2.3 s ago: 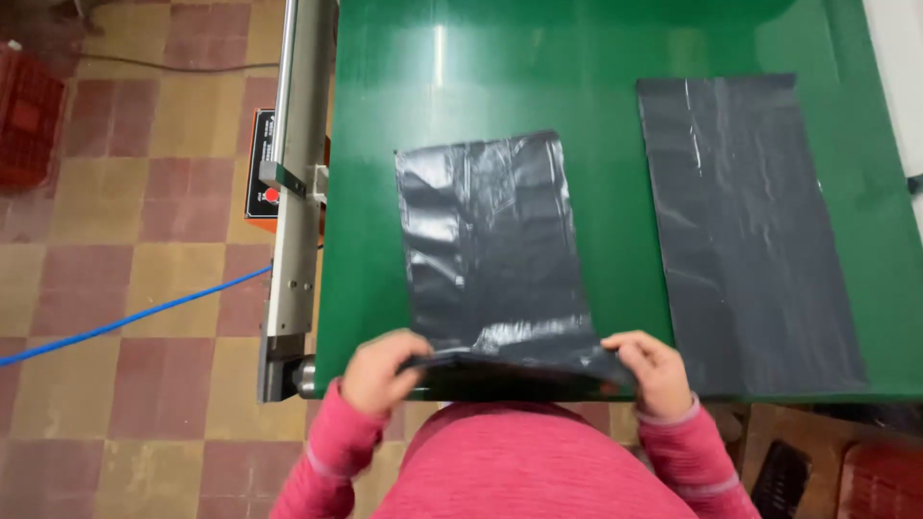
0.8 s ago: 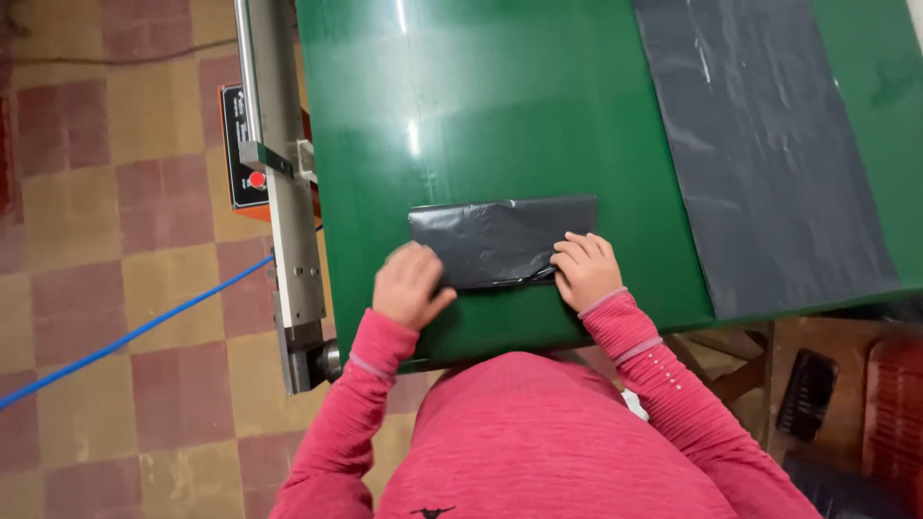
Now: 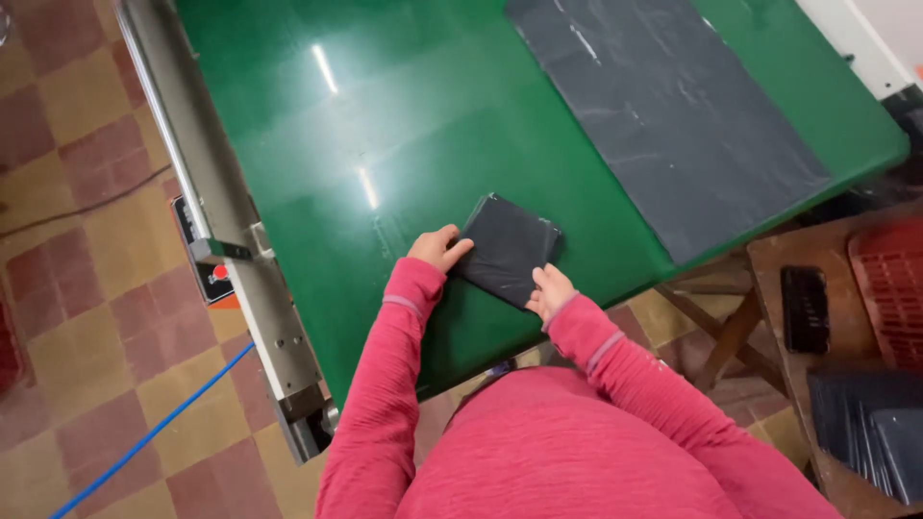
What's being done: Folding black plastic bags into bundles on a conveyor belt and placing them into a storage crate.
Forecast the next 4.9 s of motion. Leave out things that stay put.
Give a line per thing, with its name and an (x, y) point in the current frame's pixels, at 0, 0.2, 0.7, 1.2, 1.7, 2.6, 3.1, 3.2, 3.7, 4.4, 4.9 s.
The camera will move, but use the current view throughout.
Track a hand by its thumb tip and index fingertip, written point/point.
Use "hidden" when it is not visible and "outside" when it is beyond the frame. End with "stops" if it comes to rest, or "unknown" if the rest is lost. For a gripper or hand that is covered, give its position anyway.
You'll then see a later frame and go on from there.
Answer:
black plastic bag: (506, 249) (508, 246) (484, 272) (484, 272) (484, 272) (484, 272) (484, 272) (484, 272) (484, 272) (603, 267) (629, 261)
black plastic bag: (663, 115) (663, 115) (645, 108) (649, 149) (626, 145) (679, 178) (703, 186) (710, 188) (655, 224) (767, 238) (792, 251)
left hand: (468, 241)/(456, 239) (475, 231)/(458, 231) (662, 254)/(671, 225) (604, 130)/(592, 126) (597, 109)/(571, 91) (647, 234)/(643, 220) (686, 138)/(675, 174) (696, 142)/(668, 162) (628, 258)/(613, 223) (569, 287)/(578, 260) (591, 283)/(598, 259)
right hand: (534, 269)/(528, 263) (542, 283)/(542, 267) (693, 236)/(690, 211) (735, 78)/(735, 67) (643, 69)/(642, 52) (722, 216)/(706, 184) (728, 229)/(719, 214) (745, 220)/(739, 196) (697, 221)/(688, 200) (799, 252)/(820, 224) (829, 267)/(848, 247)

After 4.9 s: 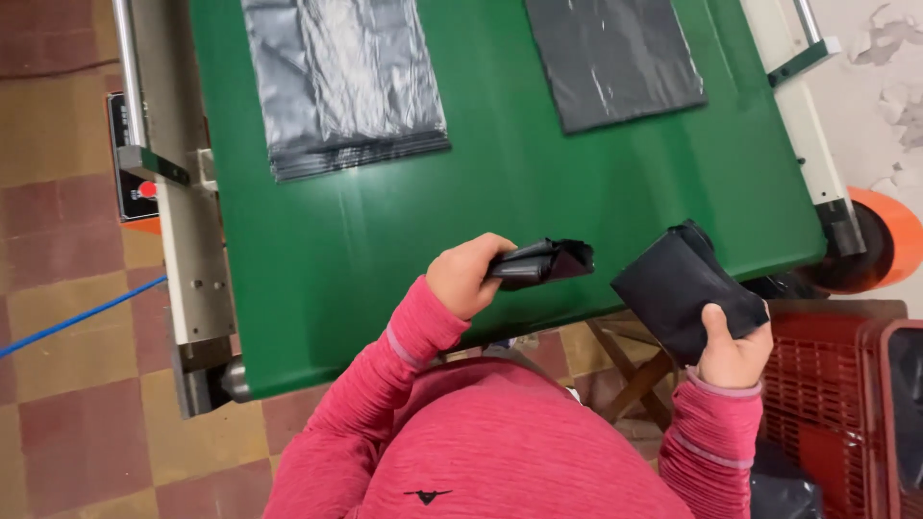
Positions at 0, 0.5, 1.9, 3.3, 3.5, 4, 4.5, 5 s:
black plastic bag: (541, 262) (504, 238) hidden hidden hidden hidden hidden hidden
black plastic bag: (687, 293) (597, 258) (595, 204) stops
black plastic bag: (346, 79) (346, 79) (388, 210) (421, 203) (426, 196) (423, 220) (437, 223) (453, 228)
left hand: (498, 273)/(509, 250) (487, 222)/(477, 223) (417, 344)/(416, 342) (323, 154)/(312, 151) (346, 161)/(316, 138) (289, 209)/(338, 200) (384, 285)/(379, 280) (416, 203)/(404, 218)
right hand: (709, 308)/(727, 294) (631, 258)/(625, 232) (482, 305)/(516, 284) (445, 125)/(448, 107) (445, 134)/(449, 118) (476, 227)/(470, 218) (458, 282)/(437, 251) (477, 250)/(474, 245)

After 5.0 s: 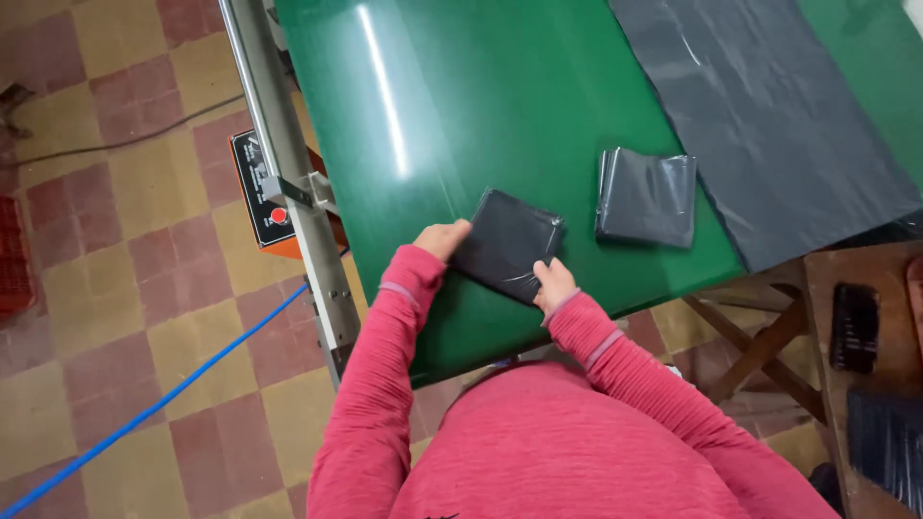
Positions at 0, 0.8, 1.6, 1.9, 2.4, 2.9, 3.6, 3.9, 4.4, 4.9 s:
black plastic bag: (508, 245) (678, 208) (648, 222) stops
black plastic bag: (757, 123) (757, 123) (757, 123) (757, 123) (754, 131) (789, 128) (690, 131) (702, 125) (769, 111) (775, 107)
left hand: (468, 226)/(458, 241) (646, 198)/(625, 193) (309, 263)/(268, 256) (313, 254)/(273, 247) (770, 319)/(805, 274) (837, 227)/(854, 214) (633, 71)/(615, 73) (726, 107)/(718, 82) (709, 140)/(710, 128) (762, 171)/(755, 150)
right hand: (536, 263)/(532, 257) (717, 209)/(755, 187) (750, 257)/(792, 237) (809, 296)/(822, 305) (777, 276)/(778, 281) outside (741, 17)/outside (726, 32)/(719, 20) (868, 88)/(866, 78) (861, 107)/(860, 96)

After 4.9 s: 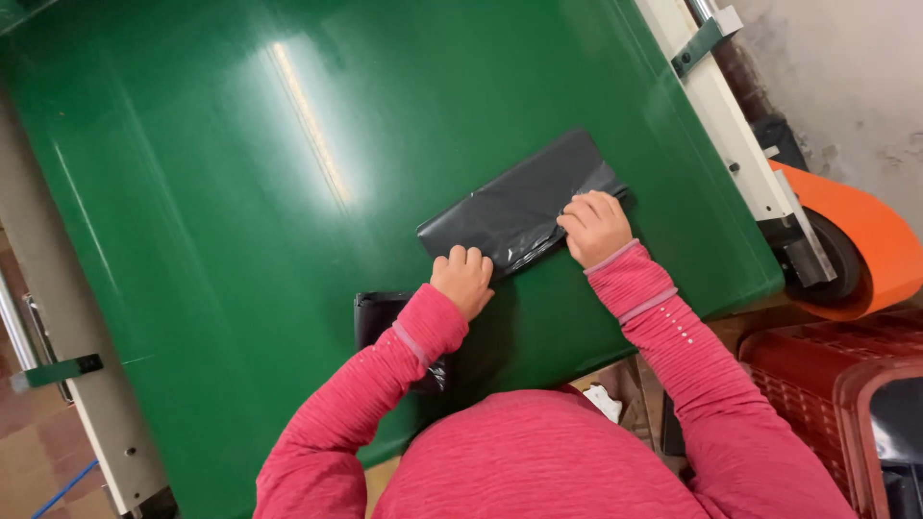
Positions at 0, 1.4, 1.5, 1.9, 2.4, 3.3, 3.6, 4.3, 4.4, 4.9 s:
black plastic bag: (519, 209) (610, 193) (543, 228) (445, 301) (447, 282) (389, 296) (398, 281) (557, 498) outside (730, 490)
left hand: (490, 292)/(479, 273) (528, 270)/(512, 258) (456, 310)/(440, 300) (373, 337)/(355, 335) (368, 335)/(347, 335) (390, 313)/(358, 299) (386, 286)/(352, 276) outside outside outside
right hand: (572, 227)/(563, 219) (599, 227)/(596, 206) (546, 270)/(553, 235) (432, 339)/(455, 311) (428, 325)/(461, 289) (396, 355)/(418, 287) (409, 343)/(428, 289) outside outside outside

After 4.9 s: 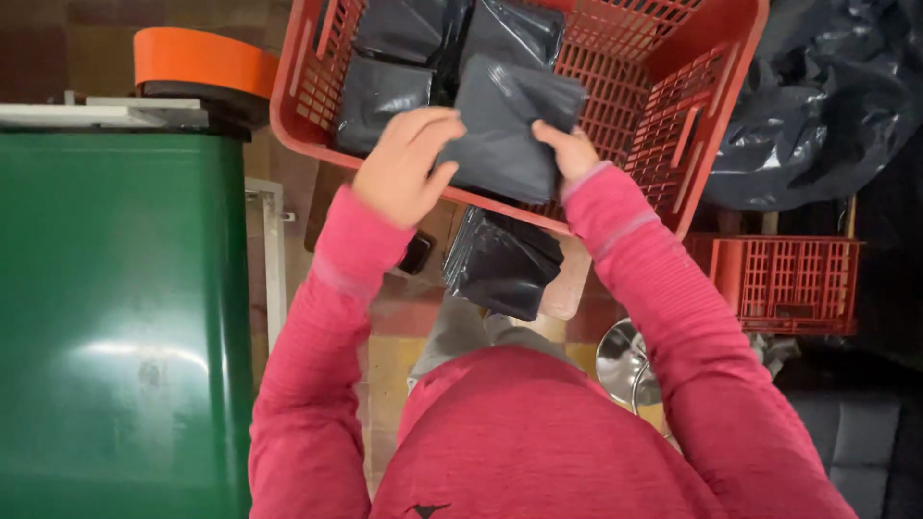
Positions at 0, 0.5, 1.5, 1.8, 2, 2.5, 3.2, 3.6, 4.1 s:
black plastic bag: (512, 130) (510, 211) (504, 47) (504, 47) (504, 47) (504, 47) (504, 47) (504, 47) hidden
thick stack of folded black bags: (502, 264) (502, 264) (478, 329) (465, 329) (546, 138) outside outside outside outside
left hand: (451, 170)/(457, 129) (514, 205)/(539, 182) (436, 269)/(437, 270) (385, 279)/(400, 247) (410, 65)/(453, 25) outside outside outside outside
right hand: (541, 125)/(535, 117) (529, 212)/(549, 206) (491, 331)/(494, 312) (483, 329)/(478, 288) (555, 158)/(540, 125) outside outside outside (582, 69)/(569, 68)

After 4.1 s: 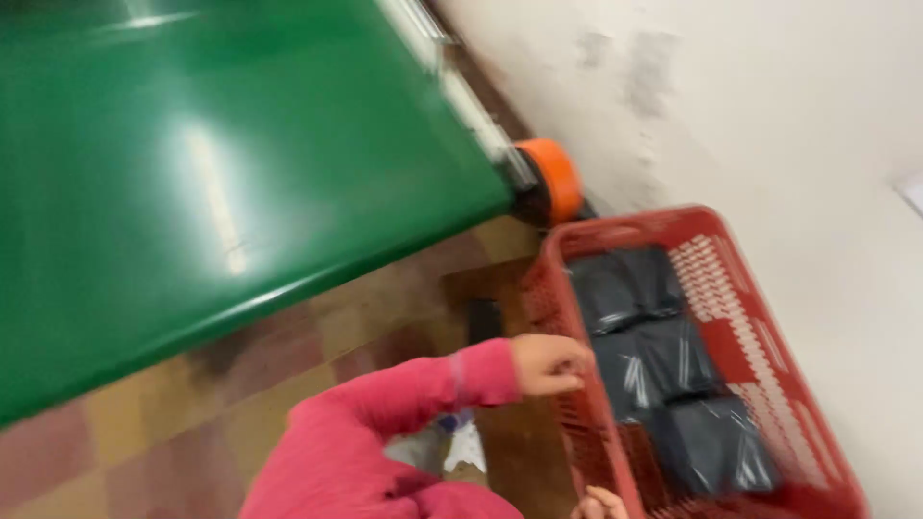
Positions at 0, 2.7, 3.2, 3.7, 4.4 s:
right hand: (600, 493)/(590, 480) (148, 406)/(150, 415) (187, 415)/(189, 423) (217, 416)/(218, 422) (199, 427)/(203, 434)

